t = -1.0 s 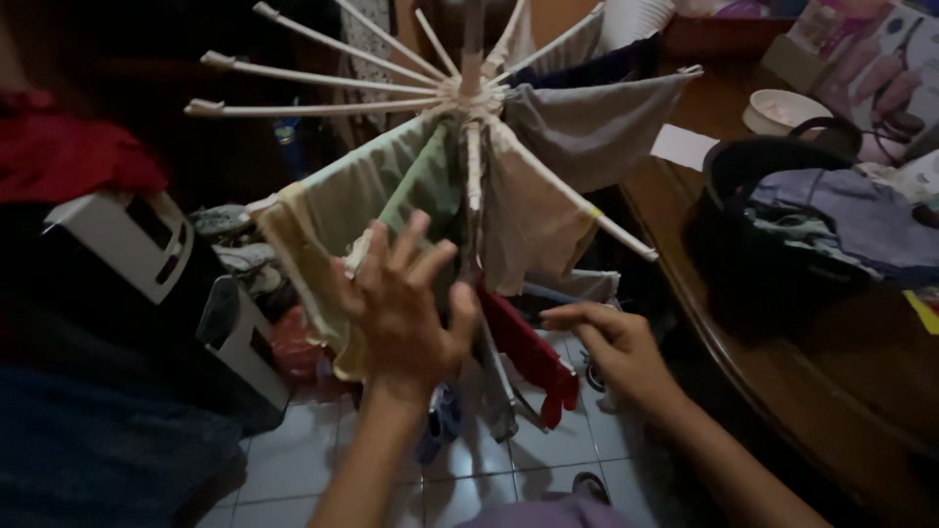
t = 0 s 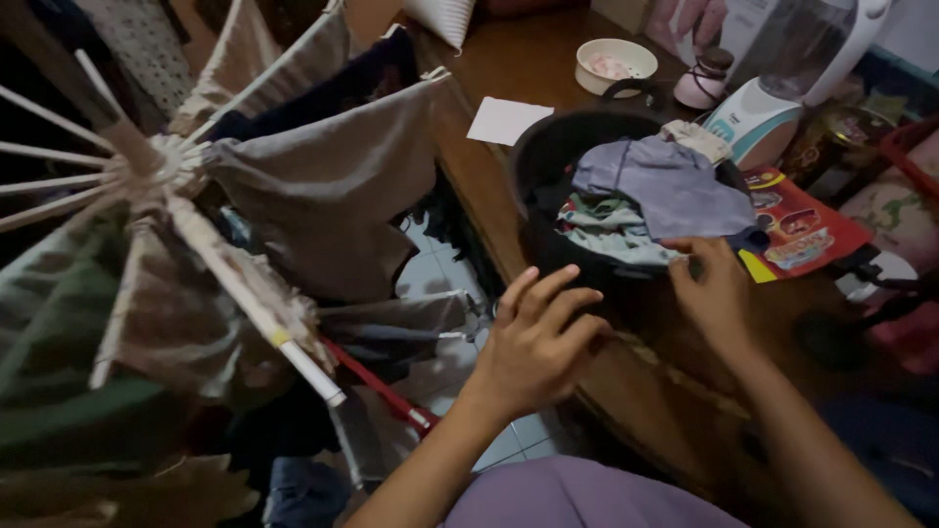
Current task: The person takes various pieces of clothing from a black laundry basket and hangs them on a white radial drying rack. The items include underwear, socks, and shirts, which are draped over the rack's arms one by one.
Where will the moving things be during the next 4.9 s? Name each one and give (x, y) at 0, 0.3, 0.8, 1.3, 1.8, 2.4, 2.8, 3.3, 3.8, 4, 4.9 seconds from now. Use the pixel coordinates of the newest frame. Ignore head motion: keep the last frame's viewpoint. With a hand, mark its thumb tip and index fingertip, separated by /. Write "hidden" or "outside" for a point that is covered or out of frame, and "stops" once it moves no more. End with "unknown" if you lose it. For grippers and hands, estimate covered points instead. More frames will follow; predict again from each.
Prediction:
lavender garment with navy cuffs: (668, 186) (664, 182) (643, 170) (583, 236) (539, 231) (489, 253) (265, 381) outside outside outside outside
white radial drying rack: (154, 172) (154, 172) (154, 172) (154, 172) (154, 172) (154, 172) (154, 172) (139, 183) (148, 187) (132, 191) (22, 235)
left hand: (592, 341)/(599, 328) (608, 309)/(622, 293) (588, 258)/(590, 220) (581, 218)/(562, 173) (526, 183)/(528, 180) (491, 233)/(431, 159) (205, 368)/(133, 276) outside outside outside outside
right hand: (673, 260)/(667, 240) (652, 242)/(669, 214) (662, 178)/(666, 183) (610, 171)/(599, 176) (582, 248)/(579, 195) (525, 197)/(473, 140) (206, 251)/(162, 253) outside/(23, 460) (193, 373)/(243, 366) (222, 347)/(261, 326) (4, 502)/(100, 463)

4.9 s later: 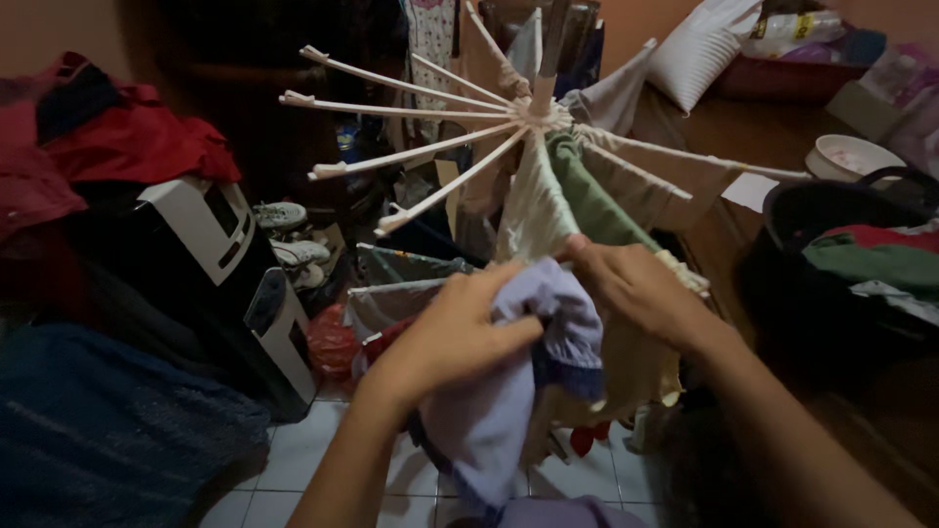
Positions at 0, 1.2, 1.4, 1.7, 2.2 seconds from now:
lavender garment with navy cuffs: (506, 367) (392, 366) (401, 385) (416, 360) (423, 298)
white radial drying rack: (538, 117) (511, 133) stops
left hand: (531, 321)/(534, 282) (384, 307)/(377, 293) (406, 325)/(397, 303) (392, 349)/(385, 298) (363, 291)/(357, 271)
right hand: (578, 242)/(560, 263) (423, 282)/(436, 275) (434, 258)/(426, 272) (441, 226)/(442, 237) (513, 188)/(517, 195)

